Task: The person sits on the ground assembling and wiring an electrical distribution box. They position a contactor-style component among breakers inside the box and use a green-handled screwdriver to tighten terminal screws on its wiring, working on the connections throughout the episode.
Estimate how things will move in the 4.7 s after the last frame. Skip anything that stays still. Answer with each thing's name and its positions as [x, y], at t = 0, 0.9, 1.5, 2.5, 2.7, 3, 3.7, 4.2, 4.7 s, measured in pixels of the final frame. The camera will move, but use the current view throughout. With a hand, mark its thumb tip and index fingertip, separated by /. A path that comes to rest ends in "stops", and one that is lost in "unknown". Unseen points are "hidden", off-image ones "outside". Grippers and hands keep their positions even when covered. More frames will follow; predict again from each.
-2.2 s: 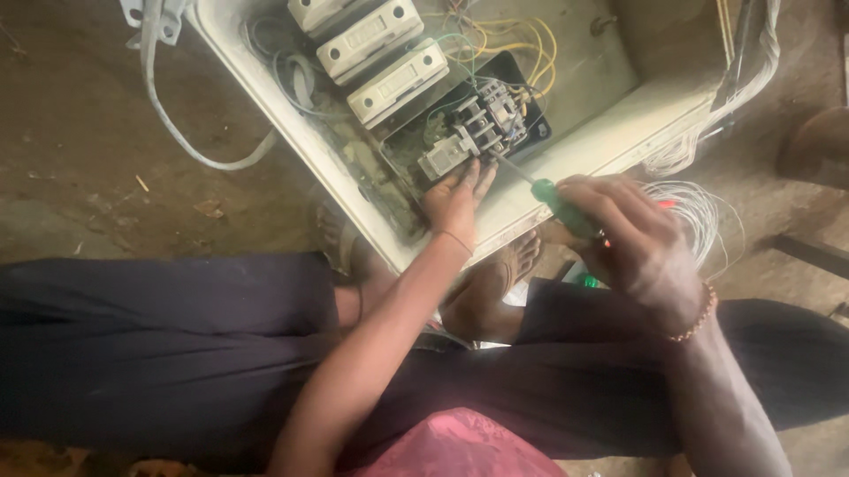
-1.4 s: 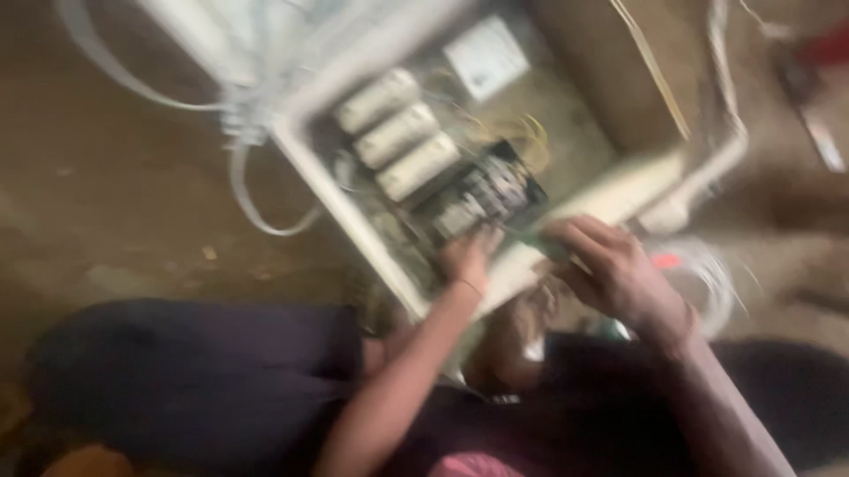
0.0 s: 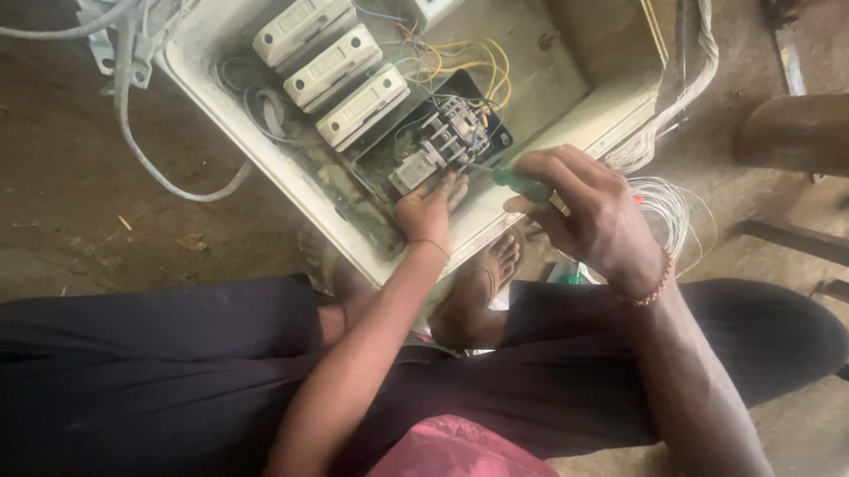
green-handled screwdriver: [512, 180] [516, 164] [553, 152] [551, 147] [514, 153] [500, 143] [499, 126] [511, 133] [484, 149]
left hand: [451, 176]/[454, 174] [453, 175]/[455, 169] [433, 199]/[443, 209] [435, 207]/[452, 204] [434, 210]/[451, 199] [435, 207]/[451, 194] [423, 165]/[415, 150] [443, 176]/[428, 155] [445, 171]/[429, 147]
right hand: [512, 203]/[519, 171] [524, 174]/[530, 146] [566, 167]/[579, 138] [560, 161]/[574, 132] [517, 174]/[532, 140] [497, 166]/[509, 126] [485, 138]/[506, 114] [497, 146]/[517, 117] [482, 166]/[494, 134]

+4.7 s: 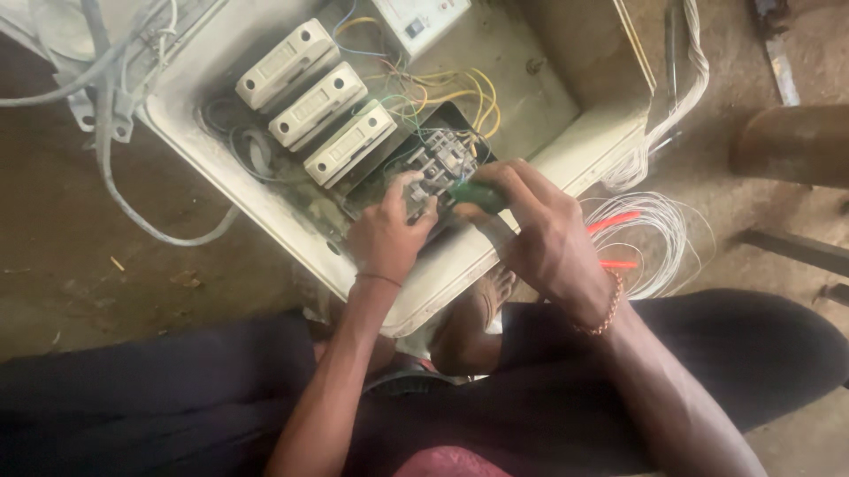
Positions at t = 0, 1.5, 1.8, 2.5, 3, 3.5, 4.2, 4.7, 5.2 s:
green-handled screwdriver: [467, 193] [476, 212] [468, 203] [487, 196] [491, 197] [487, 192] [478, 163] [470, 179] [470, 179]
right hand: [465, 209]/[476, 179] [473, 229]/[481, 204] [458, 214]/[463, 184] [472, 208]/[477, 191] [487, 205]/[483, 194] [473, 204]/[481, 189] [455, 180]/[478, 149] [445, 193]/[465, 171] [447, 195]/[464, 174]

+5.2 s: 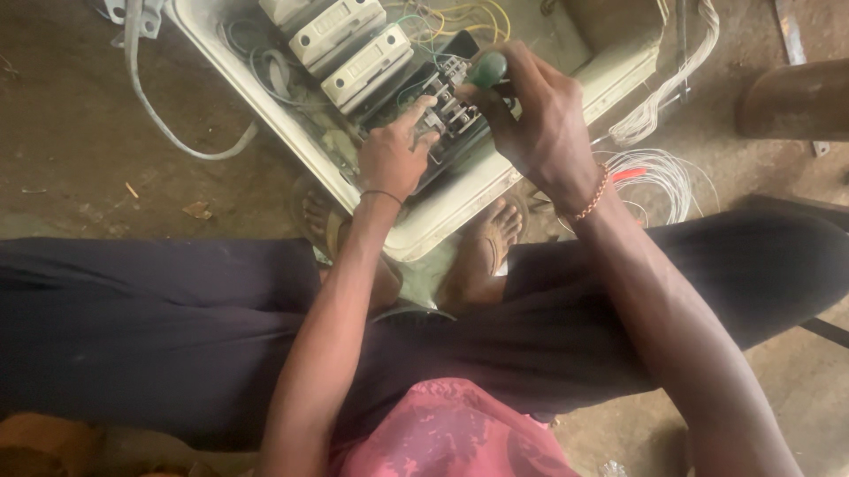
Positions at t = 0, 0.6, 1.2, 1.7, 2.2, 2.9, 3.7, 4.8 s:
green-handled screwdriver: [484, 72] [482, 60] [512, 30] [494, 48] [478, 56] [476, 92] [489, 105] [476, 118]
left hand: [435, 138]/[430, 97] [437, 138]/[432, 97] [436, 139]/[431, 97] [436, 137]/[431, 97] [435, 140]/[431, 100] [417, 133]/[411, 115] [428, 176]/[419, 175] [422, 167]/[409, 166]
right hand: [461, 89]/[479, 67] [465, 71]/[483, 55] [499, 38]/[510, 35] [484, 62]/[499, 57] [473, 65]/[478, 52] [469, 111]/[477, 95] [478, 113]/[476, 96] [469, 132]/[468, 110]

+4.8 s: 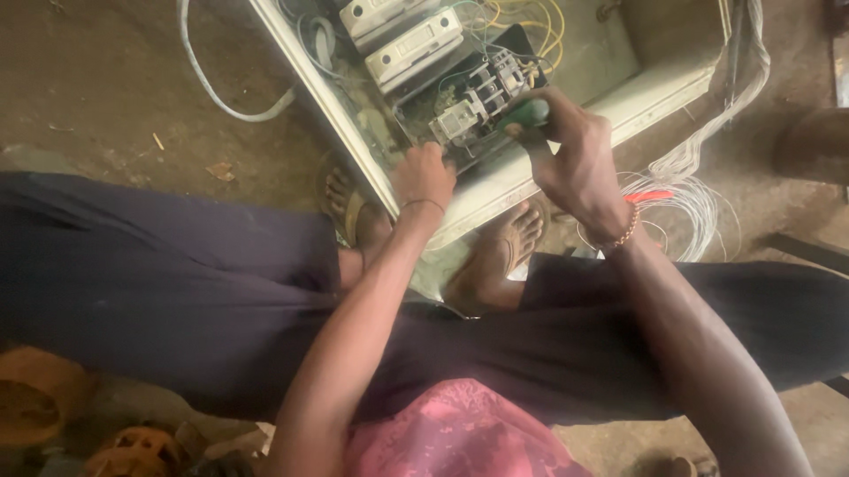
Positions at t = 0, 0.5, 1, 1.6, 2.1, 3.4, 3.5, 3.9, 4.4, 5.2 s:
green-handled screwdriver: [523, 115] [635, 68] [511, 144] [594, 155] [580, 168] [558, 168] [557, 173] [522, 159] [535, 161] [532, 162]
left hand: [451, 159]/[439, 156] [448, 152]/[438, 148] [470, 160]/[464, 145] [459, 146]/[467, 138] [480, 173]/[490, 159] [506, 167]/[506, 160] [501, 169]/[504, 168] [476, 133]/[477, 123] [475, 165]/[483, 149] [482, 160]/[485, 150]
right hand: [513, 128]/[516, 106] [659, 50]/[658, 35] [479, 154]/[476, 150] [558, 140]/[554, 144] [543, 161]/[535, 155] [522, 172]/[521, 166] [521, 174]/[519, 165] [507, 167]/[508, 141] [504, 165]/[509, 138] [498, 163]/[499, 159]

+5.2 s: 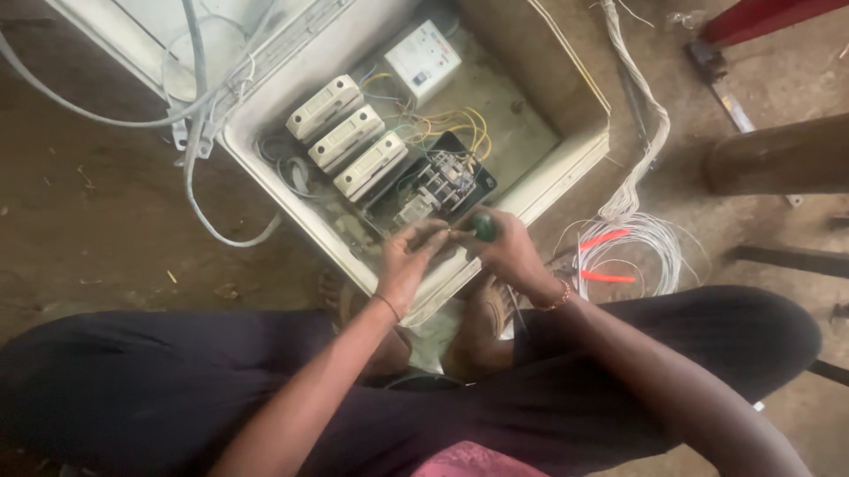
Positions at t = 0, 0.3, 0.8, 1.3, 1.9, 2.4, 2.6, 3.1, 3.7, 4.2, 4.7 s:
green-handled screwdriver: [484, 231] [480, 233] [602, 150] [597, 148] [584, 154] [581, 154] [582, 154] [579, 156] [549, 158] stops
left hand: [444, 237]/[445, 227] [441, 235]/[444, 224] [440, 193]/[441, 188] [445, 197]/[444, 183] [444, 197]/[446, 183] [442, 198]/[442, 189] [441, 198]/[438, 191] [441, 200]/[441, 188] stops
right hand: [455, 237]/[457, 233] [451, 236]/[455, 225] [563, 130]/[560, 121] [561, 130]/[557, 123] [548, 138]/[547, 132] [545, 138]/[546, 131] [547, 138]/[547, 132] [544, 142]/[545, 136] [526, 156]/[524, 147] [523, 151]/[523, 144] [522, 149]/[522, 140]

